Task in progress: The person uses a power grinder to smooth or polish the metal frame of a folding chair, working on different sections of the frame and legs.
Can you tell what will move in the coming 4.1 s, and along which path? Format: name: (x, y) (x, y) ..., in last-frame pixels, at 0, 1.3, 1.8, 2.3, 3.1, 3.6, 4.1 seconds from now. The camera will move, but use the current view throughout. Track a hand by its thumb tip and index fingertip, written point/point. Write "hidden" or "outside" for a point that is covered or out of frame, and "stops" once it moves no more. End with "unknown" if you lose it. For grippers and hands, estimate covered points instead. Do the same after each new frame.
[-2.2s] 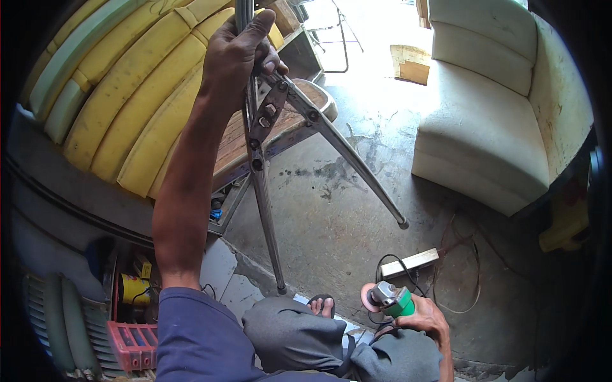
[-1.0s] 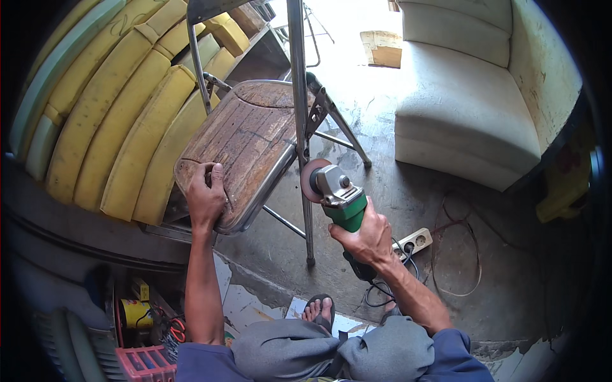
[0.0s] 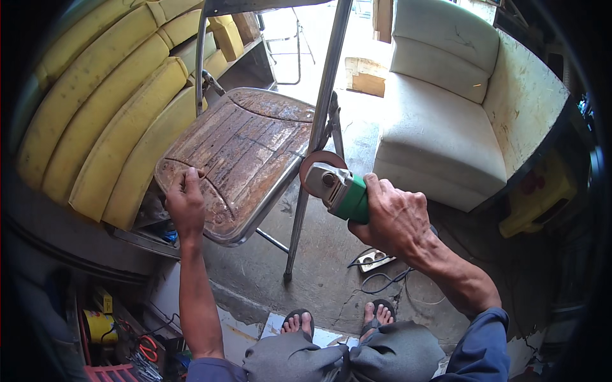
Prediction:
green angle grinder: (351, 198) (368, 169) (373, 151) (359, 160) stops
right hand: (357, 218)/(372, 184) (358, 187)/(367, 172) (366, 166)/(367, 159) (353, 172)/(355, 170) (346, 178)/(356, 174) stops

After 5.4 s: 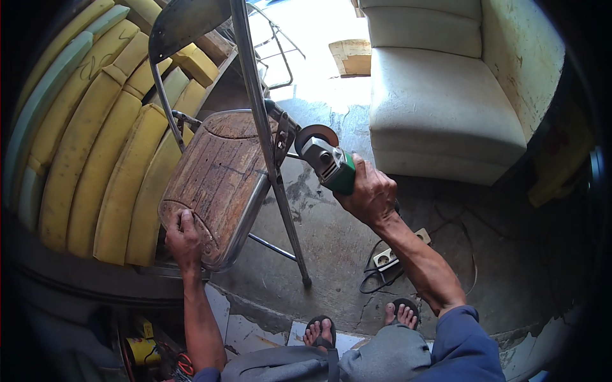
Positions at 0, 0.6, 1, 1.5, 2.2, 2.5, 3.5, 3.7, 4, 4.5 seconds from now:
metal folding chair with rusty seat: (223, 180) (220, 179) (221, 180) (221, 178) (221, 178) (219, 177) (204, 188) stops
green angle grinder: (339, 173) (340, 165) (336, 172) (345, 157) (338, 160) (340, 159) (317, 173) (318, 158) (316, 147) (310, 139)
left hand: (184, 211)/(186, 211) (183, 212)/(185, 212) (183, 211)/(187, 212) (185, 211)/(185, 211) (186, 213)/(186, 212) (187, 211)/(187, 211) (206, 270)/(196, 231) (207, 269)/(199, 229) stops
right hand: (336, 184)/(354, 155) (337, 178)/(352, 147) (341, 177)/(350, 151) (337, 173)/(357, 151) (328, 175)/(349, 149) (331, 177)/(351, 153) (310, 193)/(321, 171) (310, 186)/(321, 166) (315, 174)/(324, 155) (310, 167)/(317, 143)

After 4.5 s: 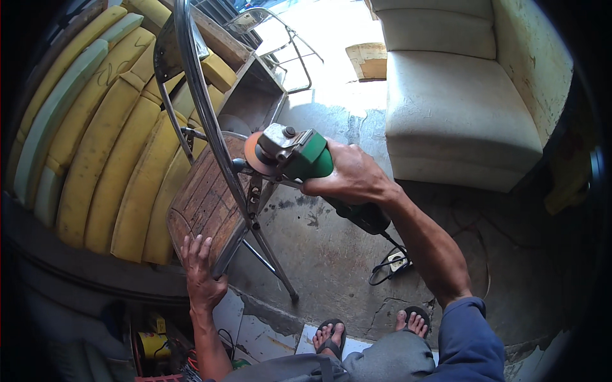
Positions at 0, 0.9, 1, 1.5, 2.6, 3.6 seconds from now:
green angle grinder: (309, 158) (329, 186) (312, 182) (338, 195) (303, 188) (261, 180)
left hand: (217, 275)/(210, 239) (210, 274)/(204, 240) (209, 274)/(204, 241) (207, 276)/(204, 242) (197, 302)/(185, 269) (196, 301)/(180, 269)
right hand: (306, 187)/(318, 160) (321, 207)/(334, 198) (309, 204)/(321, 192) (332, 212)/(342, 201) (306, 211)/(312, 187) (291, 199)/(294, 176)

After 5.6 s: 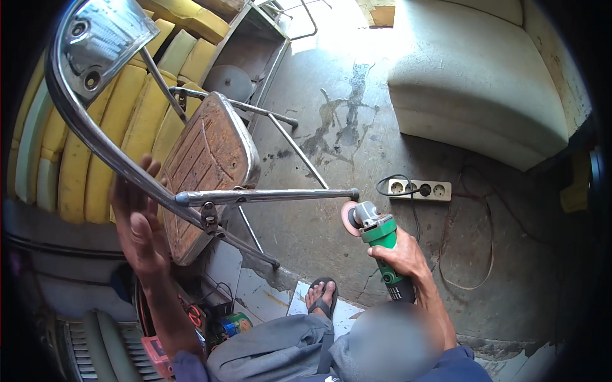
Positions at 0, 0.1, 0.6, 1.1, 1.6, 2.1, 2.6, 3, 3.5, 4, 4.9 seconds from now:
metal folding chair with rusty seat: (208, 167) (210, 164) (214, 178) (216, 182) (217, 185) (247, 168) (234, 172) (217, 193) (234, 172) (230, 176) (219, 187)
green angle grinder: (381, 236) (386, 235) (429, 242) (430, 263) (402, 271) (382, 266) (350, 229) (335, 223) (336, 225) (329, 214) (301, 214)
left hand: (134, 216)/(126, 164) (105, 176)/(118, 135) (52, 203)/(77, 236) unknown
right hand: (372, 251)/(381, 232) (374, 251)/(383, 232) (415, 256)/(424, 239) (416, 278)/(430, 255) (391, 290)/(408, 268) (377, 284)/(397, 262) (354, 245)/(365, 224) (339, 235)/(346, 212) (339, 242)/(350, 219) (336, 231)/(343, 208) (316, 220)/(321, 205)

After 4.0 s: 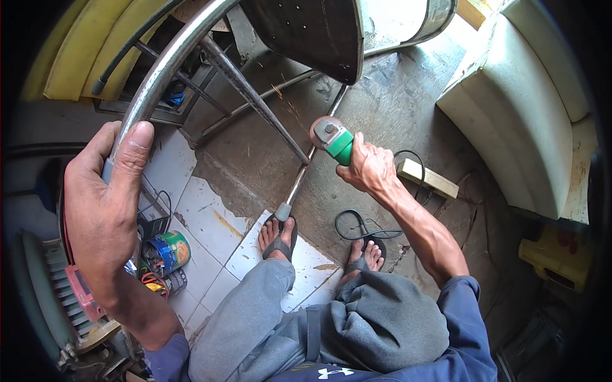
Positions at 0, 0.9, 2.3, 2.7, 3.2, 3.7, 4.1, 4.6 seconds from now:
metal folding chair with rusty seat: (311, 38) (289, 43) (318, 20) (314, 17) (328, 17) (325, 10) (336, 7) (335, 1)
green angle grinder: (340, 146) (311, 134) (354, 123) (340, 146) (356, 135) (346, 134) (342, 168) (348, 133)
left hand: (148, 124)/(147, 151) (152, 125)/(151, 145) (147, 126)/(143, 156) (144, 129)/(141, 158) (146, 124)/(144, 152) (144, 119)/(141, 150) (146, 105)/(140, 141) (142, 112)/(137, 150)
right hand: (342, 169)/(360, 147) (331, 149)/(338, 133) (356, 145)/(373, 128) (346, 167)/(362, 144) (353, 158)/(370, 140) (350, 155)/(367, 135) (334, 182)/(350, 168) (344, 145)/(356, 145)

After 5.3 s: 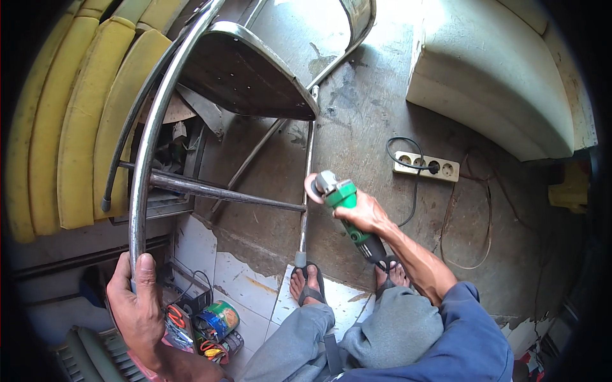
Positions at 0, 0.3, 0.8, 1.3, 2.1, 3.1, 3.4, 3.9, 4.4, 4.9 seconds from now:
metal folding chair with rusty seat: (244, 78) (249, 76) (247, 79) (244, 76) (240, 82) (242, 86) (244, 86) (235, 101) (239, 99) (238, 104)
green angle grinder: (341, 196) (341, 180) (337, 189) (325, 164) (327, 150) (323, 172) (326, 163) (341, 240) (337, 231) (338, 236)
left hand: (143, 252)/(151, 271) (141, 251)/(147, 274) (144, 253)/(150, 271) (151, 258)/(157, 275) (174, 278)/(175, 291) (168, 276)/(169, 291) (167, 270)/(172, 288) (169, 268)/(175, 282) stops
right hand: (336, 207)/(344, 194) (336, 200)/(347, 190) (335, 203)/(343, 191) (329, 186)/(347, 165) (328, 175)/(347, 155) (326, 189)/(344, 166) (330, 182)/(346, 162) (345, 256)/(361, 232) (341, 251)/(356, 227) (342, 257)/(357, 233)

